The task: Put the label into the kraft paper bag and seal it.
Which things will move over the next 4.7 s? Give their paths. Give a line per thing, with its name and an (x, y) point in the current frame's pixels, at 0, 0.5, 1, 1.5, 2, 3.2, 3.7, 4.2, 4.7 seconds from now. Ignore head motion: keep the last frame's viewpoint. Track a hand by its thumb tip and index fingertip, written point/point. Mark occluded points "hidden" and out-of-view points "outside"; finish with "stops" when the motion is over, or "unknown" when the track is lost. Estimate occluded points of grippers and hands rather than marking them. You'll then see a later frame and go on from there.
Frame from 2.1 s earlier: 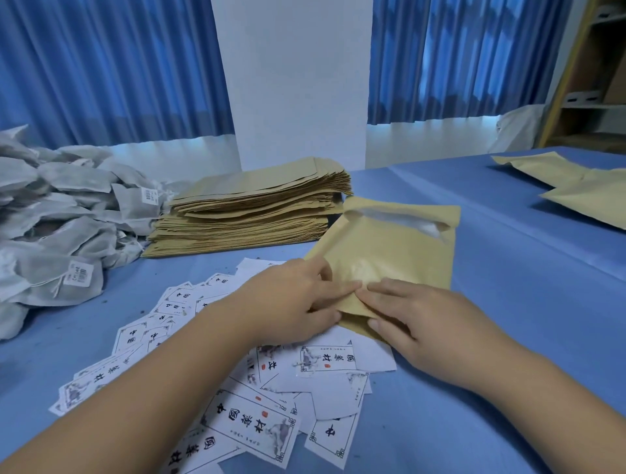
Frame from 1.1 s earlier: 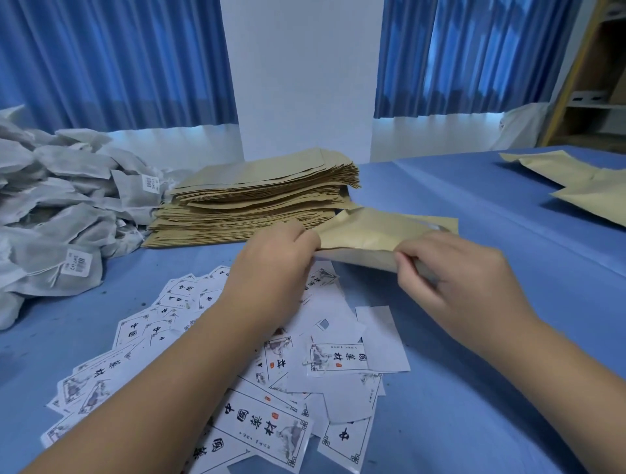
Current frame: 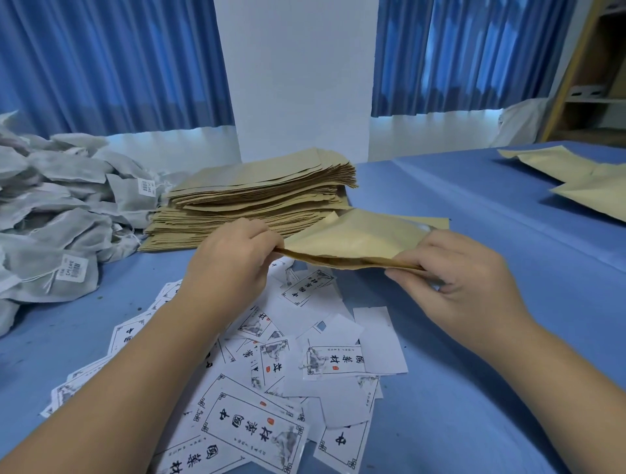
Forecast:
filled kraft paper bag: (360, 239) (365, 242) (375, 240) (381, 239) (381, 237) (372, 235) (426, 234) (498, 208) (466, 153)
left hand: (267, 255)/(274, 251) (278, 271)/(287, 265) (318, 273)/(317, 268) (342, 276)/(330, 285) (344, 282)/(336, 292) (306, 256)/(314, 237) (366, 222)/(341, 203) (491, 217)/(497, 209) (466, 167)/(469, 170)
right hand: (395, 265)/(394, 266) (383, 272)/(389, 278) (376, 276)/(380, 280) (369, 280)/(373, 284) (355, 287)/(362, 285) (452, 231)/(445, 232) (472, 267)/(468, 228) (566, 226)/(557, 196) (555, 202)/(552, 203)

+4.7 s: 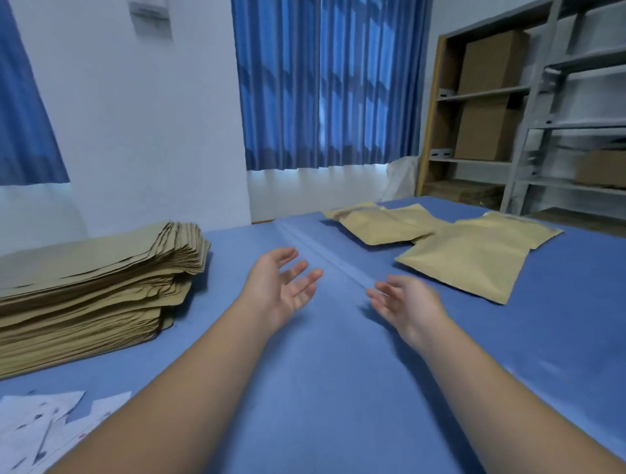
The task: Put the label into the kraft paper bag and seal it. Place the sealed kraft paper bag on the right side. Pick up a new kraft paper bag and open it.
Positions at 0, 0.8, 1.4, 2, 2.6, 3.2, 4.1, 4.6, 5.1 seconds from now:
kraft paper bag: (83, 254) (83, 254) (83, 254) (83, 254) (83, 254) (84, 259) outside (45, 378) outside
pile of printed paper labels: (49, 425) hidden outside outside outside stops
left hand: (296, 253)/(303, 255) outside outside outside outside outside outside outside outside
right hand: (385, 281)/(382, 283) outside outside outside outside outside outside unknown

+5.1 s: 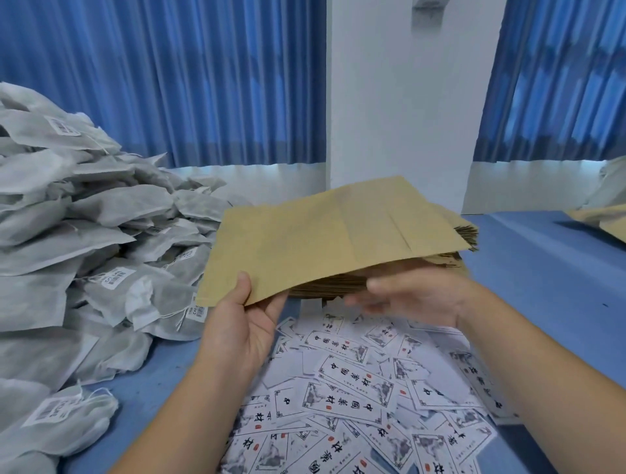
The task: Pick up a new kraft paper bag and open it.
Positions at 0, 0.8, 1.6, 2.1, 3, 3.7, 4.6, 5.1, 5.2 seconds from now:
kraft paper bag: (328, 237) (347, 267) (382, 265) (388, 268) (393, 300) (404, 316) (411, 320) (420, 281) (419, 305)
left hand: (250, 272)/(255, 259) (298, 295)/(304, 299) (334, 303)/(336, 293) (328, 307)/(331, 307) (335, 304)/(343, 299) (338, 305)/(332, 292) (332, 327)/(338, 312) unknown
right hand: (363, 282)/(353, 285) (376, 290)/(424, 315) (298, 283)/(328, 285) (311, 282)/(327, 292) (328, 285)/(351, 287) (328, 287)/(338, 284) (326, 289)/(322, 284) (308, 286)/(312, 301) (326, 281)/(329, 292)

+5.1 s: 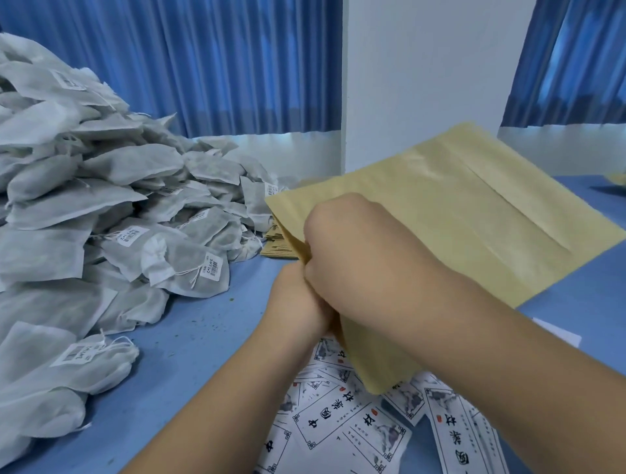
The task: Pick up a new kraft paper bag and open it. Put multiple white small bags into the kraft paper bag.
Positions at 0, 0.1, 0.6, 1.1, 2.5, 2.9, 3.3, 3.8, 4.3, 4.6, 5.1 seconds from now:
kraft paper bag: (440, 235) (438, 260) (446, 274) (445, 295) (454, 307) (456, 310) (460, 309) (466, 309) (462, 293) (467, 286) (478, 294)
bunch of white sachets: (173, 257) (173, 257) (173, 257) (173, 257) (158, 251) (180, 256) (196, 253) (192, 272) (319, 240) (348, 259) (378, 288)
right hand: (320, 239)/(324, 251) (339, 234)/(342, 241) (349, 212)/(331, 209) (349, 204)/(338, 199) (342, 231)/(329, 242) (341, 237)/(330, 250) (343, 237)/(331, 249) (343, 240)/(333, 253) (355, 235)/(348, 222) (365, 238)/(349, 228) (373, 253)/(357, 232)

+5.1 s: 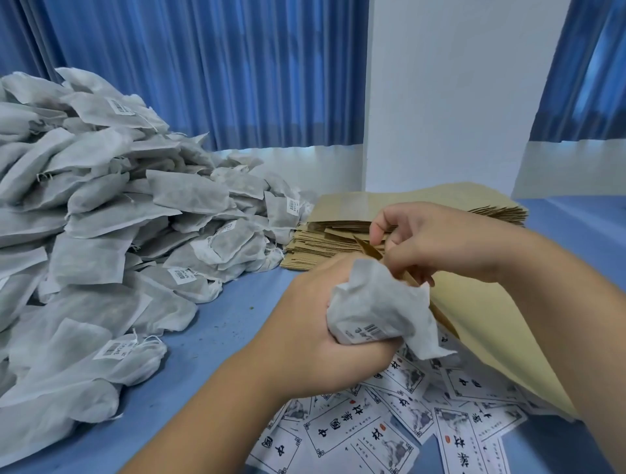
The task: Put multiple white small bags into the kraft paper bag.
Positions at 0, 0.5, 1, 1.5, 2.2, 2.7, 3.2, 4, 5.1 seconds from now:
kraft paper bag: (489, 318) (490, 322) (473, 334) (459, 330) (463, 328) (473, 326) (454, 334) (431, 311) (436, 311)
bunch of white sachets: (381, 308) (359, 315) (379, 317) (381, 324) (378, 312) (388, 301) (375, 296) (362, 284) (354, 277)
white sachet: (188, 192) (188, 192) (188, 192) (188, 192) (188, 192) (188, 192) (188, 192) (179, 180) (190, 178)
left hand: (397, 333)/(395, 304) (378, 308)/(386, 302) (378, 334)/(379, 314) (385, 306)/(384, 284) (378, 317)/(375, 269) (399, 325)/(397, 273) (379, 297)/(355, 315) (198, 223)/(210, 196) (197, 191)/(198, 178)
right hand: (387, 272)/(371, 251) (403, 270)/(383, 255) (395, 268)/(379, 252) (371, 258)/(363, 250) (380, 249)/(371, 241) (380, 239)/(373, 232) (364, 252)/(356, 241) (362, 236)/(356, 226) (365, 240)/(350, 228)

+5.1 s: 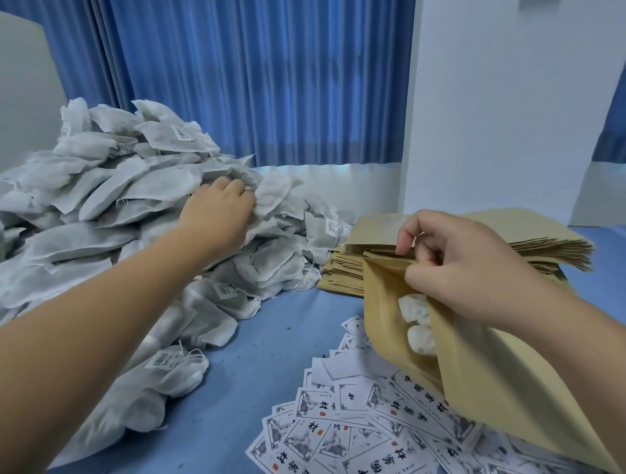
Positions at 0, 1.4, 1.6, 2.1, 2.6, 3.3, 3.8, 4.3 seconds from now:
kraft paper bag: (494, 357) (521, 363) (517, 360) (514, 356) (511, 359) (515, 359) (515, 362) (507, 363)
bunch of white sachets: (419, 324) (455, 351) hidden hidden hidden hidden hidden hidden
white sachet: (240, 200) (417, 305) (428, 330) (433, 353) (431, 353) (435, 353) (433, 365) hidden
white sachet with tag and string: hidden (357, 320) (366, 364) (349, 363) (328, 330) (355, 285) (402, 309) hidden
left hand: (244, 212)/(246, 199) (407, 279)/(372, 279) (415, 309)/(385, 320) (357, 388)/(406, 334) (306, 349)/(317, 338) (321, 298)/(321, 299) (375, 312)/(380, 281) (424, 319)/(418, 332)
right hand: (414, 272)/(399, 260) (430, 262)/(415, 246) (427, 265)/(413, 251) (426, 264)/(412, 250) (429, 264)/(414, 250) (430, 263)/(414, 249) (426, 266)/(411, 252) (422, 270)/(404, 256)

